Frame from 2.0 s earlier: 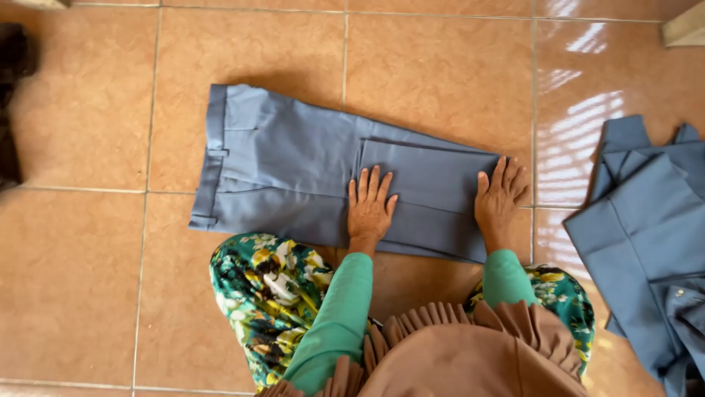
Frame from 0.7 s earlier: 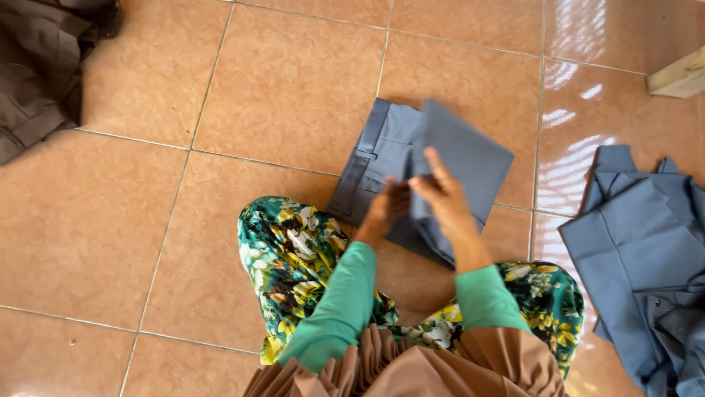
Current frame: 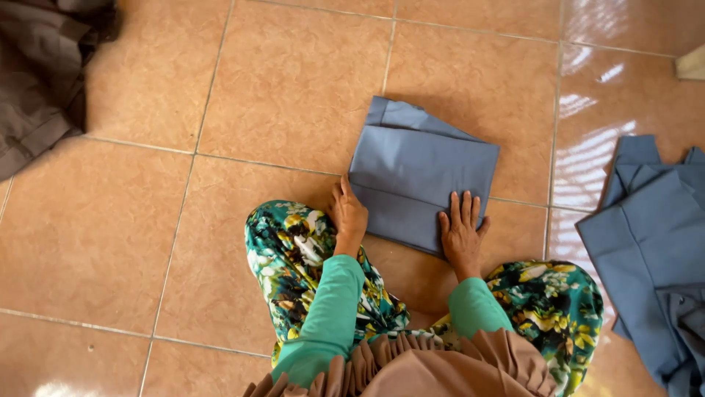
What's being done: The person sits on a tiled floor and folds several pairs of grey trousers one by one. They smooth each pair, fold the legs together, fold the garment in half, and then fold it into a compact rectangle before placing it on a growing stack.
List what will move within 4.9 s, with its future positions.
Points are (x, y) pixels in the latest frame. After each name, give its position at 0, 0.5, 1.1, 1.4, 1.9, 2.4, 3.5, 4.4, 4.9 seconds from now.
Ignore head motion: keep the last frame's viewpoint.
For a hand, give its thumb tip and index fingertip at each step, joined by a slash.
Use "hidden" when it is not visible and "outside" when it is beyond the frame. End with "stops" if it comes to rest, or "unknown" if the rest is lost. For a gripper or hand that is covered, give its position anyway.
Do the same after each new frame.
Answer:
grey trousers: (422, 180) (426, 179) (429, 180) (430, 178) (430, 183) (438, 188) (426, 177) (418, 159) (422, 159)
left hand: (353, 204)/(342, 172) (416, 188)/(416, 166) (435, 166)/(438, 142) (439, 178)/(441, 153) (373, 190)/(358, 167) (398, 208)/(373, 197) (367, 196)/(355, 176) (361, 184)/(355, 181) (387, 156)/(385, 141)
right hand: (442, 214)/(455, 193) (445, 195)/(457, 177) (476, 161)/(496, 146) (457, 174)/(475, 157) (461, 209)/(475, 190) (441, 255)/(459, 208) (459, 226)/(470, 211) (392, 88)/(400, 83) (393, 142)/(381, 117)

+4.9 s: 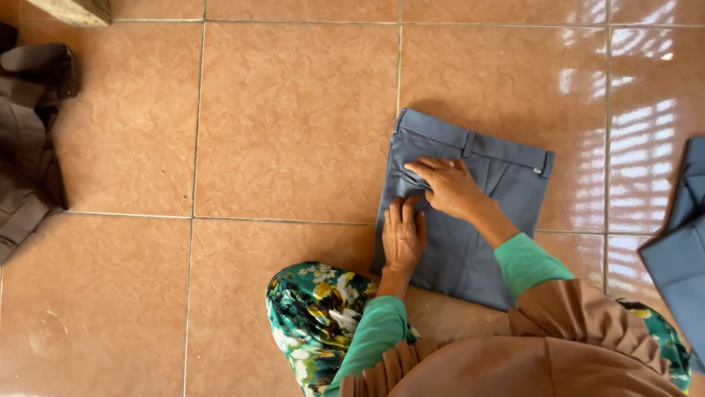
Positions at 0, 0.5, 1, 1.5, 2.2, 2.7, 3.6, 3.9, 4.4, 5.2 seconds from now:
grey trousers: (463, 215) (475, 208) (492, 211) (492, 214) (472, 219) (462, 230) (165, 314) (185, 296) (174, 311) (189, 324)
left hand: (419, 212)/(414, 196) (402, 200)/(399, 182) (456, 206)/(463, 180) (475, 248)/(473, 220) (473, 292)/(465, 305) (449, 280)/(429, 269) (186, 365)/(166, 359) (212, 356)/(193, 359) (203, 361)/(162, 387) (310, 211)/(282, 197)
right hand: (424, 195)/(406, 164) (419, 201)/(419, 179) (520, 212)/(539, 190) (500, 248)/(518, 225) (514, 267)/(534, 254) (518, 245)/(510, 237) (236, 243)/(256, 209) (252, 248)/(263, 215) (245, 249)/(250, 219) (368, 197)/(383, 169)

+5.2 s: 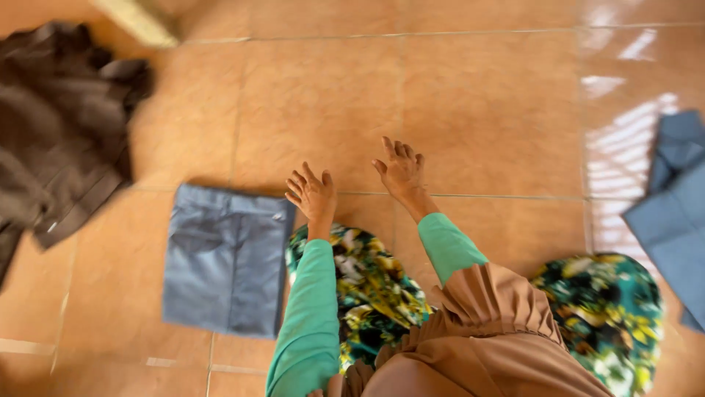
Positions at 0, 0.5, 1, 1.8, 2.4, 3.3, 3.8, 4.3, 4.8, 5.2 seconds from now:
grey trousers: hidden outside outside (653, 329) (637, 315) (637, 262) (622, 221) (541, 172) (483, 173) (481, 169)
left hand: (327, 174)/(304, 164) (504, 175)/(489, 156) (690, 366)/outside outside/(698, 185) (642, 321)/(663, 314) (635, 184)/(618, 164) (569, 152)/(571, 130) (413, 139)/(419, 131) (318, 158)/(313, 153) (413, 153)/(404, 179)
right hand: (374, 161)/(386, 138) (569, 192)/(596, 180) outside outside (704, 326)/outside (639, 268)/(666, 253) (586, 222)/(599, 211) (498, 171)/(503, 147) (420, 196)/(412, 171) (430, 188)/(424, 177)

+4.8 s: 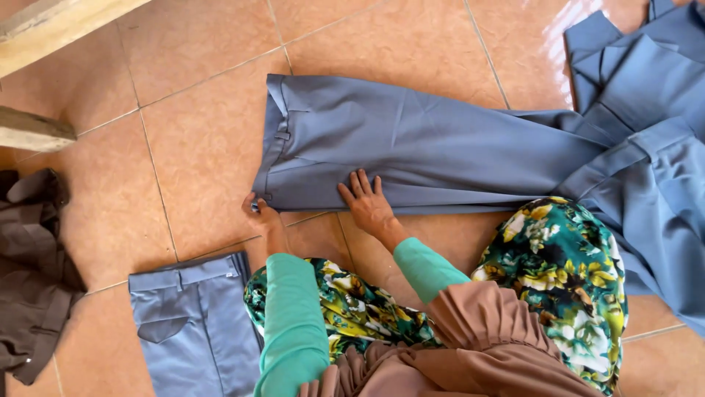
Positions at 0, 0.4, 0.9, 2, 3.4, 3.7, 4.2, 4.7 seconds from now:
grey trousers: (424, 149) (416, 151) (374, 151) (322, 178) (290, 154) (278, 145) (291, 165) (311, 180)
left hand: (256, 198)/(249, 195) (331, 170)/(339, 192) (280, 197)/(262, 193) (344, 189)/(345, 205) (227, 176)/(246, 180) (214, 146)/(225, 167) (221, 205)/(230, 218) (260, 220)/(234, 226)
right hand: (356, 205)/(340, 185) (362, 194)/(355, 185) (404, 200)/(393, 192) (429, 199)/(416, 184) (354, 186)/(356, 146) (418, 125)/(408, 107) (446, 165)/(431, 167) (482, 198)/(460, 187)

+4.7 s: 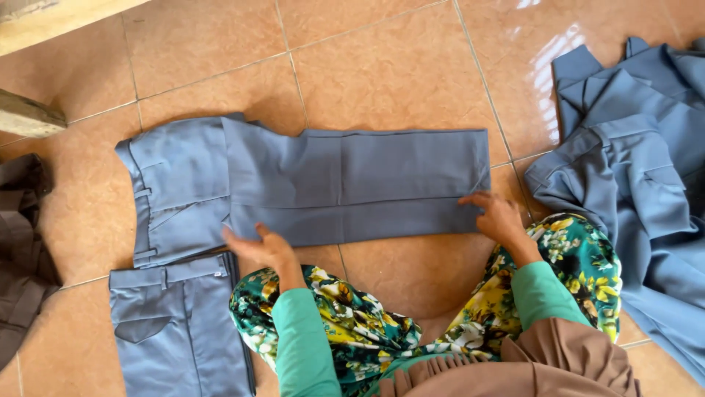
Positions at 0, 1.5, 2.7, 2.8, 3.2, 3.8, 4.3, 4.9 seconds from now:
grey trousers: (314, 187) (326, 187) (364, 184) (344, 184) (328, 184) (325, 183) (339, 184) (337, 186)
left hand: (261, 226)/(234, 230) (343, 140)/(330, 127) (477, 205)/(474, 187) (454, 191)/(455, 181) (341, 192)/(339, 192) (333, 210)/(321, 187) (416, 205)/(416, 185) (407, 160)/(404, 139)
right hand: (482, 215)/(462, 204) (481, 149)/(500, 124) (545, 163)/(551, 125) (492, 164)/(504, 121) (428, 176)/(434, 161) (465, 189)/(471, 183) (412, 182)/(415, 164) (419, 156)/(426, 135)

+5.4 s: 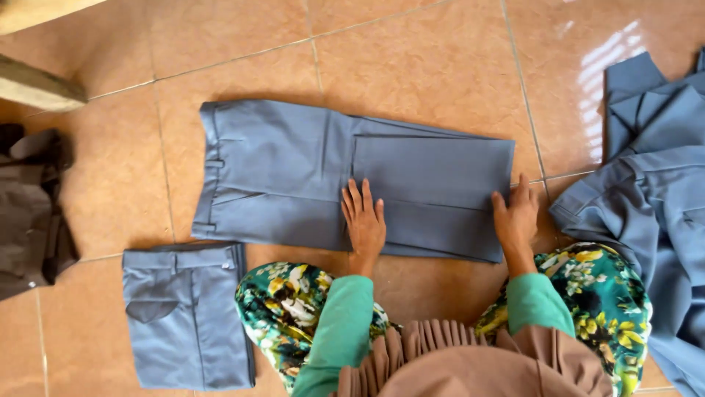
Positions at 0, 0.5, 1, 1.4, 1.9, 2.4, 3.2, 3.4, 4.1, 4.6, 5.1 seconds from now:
grey trousers: (352, 183) (390, 194) (416, 207) (413, 198) (411, 198) (410, 200) (401, 200) (401, 196) (400, 184) (401, 187) (409, 198)
left hand: (380, 201)/(365, 181) (418, 230)/(409, 212) (353, 198)/(383, 192) (350, 214)/(346, 205) (348, 244)/(334, 226) (385, 231)/(374, 208) (380, 228)/(369, 206) (378, 226)/(365, 204) (371, 215)/(357, 194) (369, 215)/(352, 196) (375, 237)/(352, 235)
right hand: (493, 194)/(521, 174) (533, 208)/(538, 179) (392, 221)/(408, 184) (460, 229)/(473, 206) (474, 222)/(477, 198) (449, 230)/(460, 208) (456, 132)/(473, 111) (435, 146)/(444, 122) (431, 215)/(433, 192) (441, 230)/(445, 206) (440, 272)/(452, 215)

